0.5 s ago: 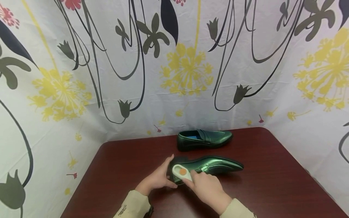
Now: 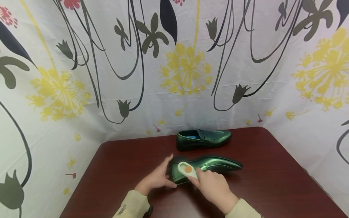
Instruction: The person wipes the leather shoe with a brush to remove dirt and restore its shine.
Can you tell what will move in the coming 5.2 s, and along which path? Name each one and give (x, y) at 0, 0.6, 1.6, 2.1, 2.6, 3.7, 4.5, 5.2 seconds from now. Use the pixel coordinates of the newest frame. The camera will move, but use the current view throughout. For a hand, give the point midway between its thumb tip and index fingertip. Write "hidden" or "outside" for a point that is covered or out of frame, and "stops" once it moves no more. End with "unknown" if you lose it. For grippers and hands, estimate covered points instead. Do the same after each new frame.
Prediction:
pale green shoe brush with orange button: (189, 170) (198, 166) (210, 163) (220, 161) (230, 162) (250, 164) (243, 159) (231, 156)
right hand: (197, 178) (207, 175) (218, 173) (228, 170) (238, 172) (258, 175) (249, 169) (237, 165)

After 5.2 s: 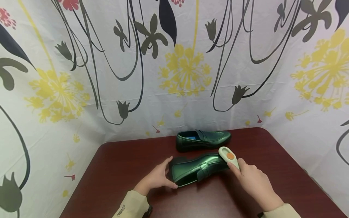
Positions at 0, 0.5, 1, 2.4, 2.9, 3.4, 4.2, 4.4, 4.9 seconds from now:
pale green shoe brush with orange button: (231, 157) (219, 155) (212, 155) (191, 161) (184, 164) (179, 170) (177, 175) (179, 175) (184, 172)
right hand: (237, 166) (225, 165) (219, 164) (199, 168) (191, 170) (186, 178) (185, 183) (187, 182) (191, 179)

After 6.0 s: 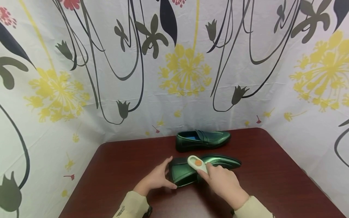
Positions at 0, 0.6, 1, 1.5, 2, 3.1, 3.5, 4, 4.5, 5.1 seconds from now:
pale green shoe brush with orange button: (198, 163) (204, 162) (206, 161) (211, 161) (221, 160) (245, 163) (251, 164) (246, 162) (236, 157) (225, 155)
right hand: (206, 174) (211, 171) (214, 171) (221, 170) (229, 169) (252, 175) (257, 175) (252, 172) (242, 168) (232, 165)

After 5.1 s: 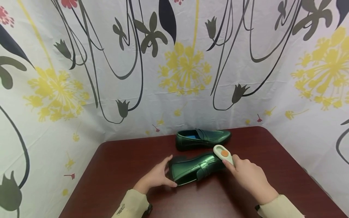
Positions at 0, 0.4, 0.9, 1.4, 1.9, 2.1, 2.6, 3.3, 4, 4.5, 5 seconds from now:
pale green shoe brush with orange button: (225, 154) (214, 153) (201, 156) (194, 158) (191, 159) (189, 159) (179, 166) (181, 170) (191, 167) (198, 164) (206, 162)
shiny green leather loafer: (203, 166) (203, 166) (199, 168) (195, 169) (192, 170) (191, 171) (204, 162) (204, 165) (204, 163) (207, 162) (200, 168)
right hand: (232, 164) (223, 163) (210, 164) (203, 165) (198, 166) (197, 166) (187, 173) (189, 177) (200, 176) (207, 173) (215, 172)

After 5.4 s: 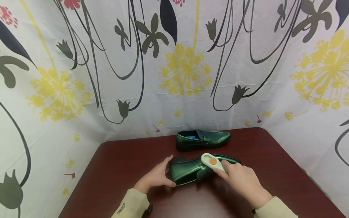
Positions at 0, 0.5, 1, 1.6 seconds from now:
pale green shoe brush with orange button: (213, 162) (228, 161) (243, 160) (256, 158)
shiny green leather loafer: (203, 167) (203, 166) (203, 164) (204, 158)
left hand: (177, 169) (178, 168) (178, 165) (180, 155)
right hand: (223, 171) (236, 171) (249, 167) (262, 167)

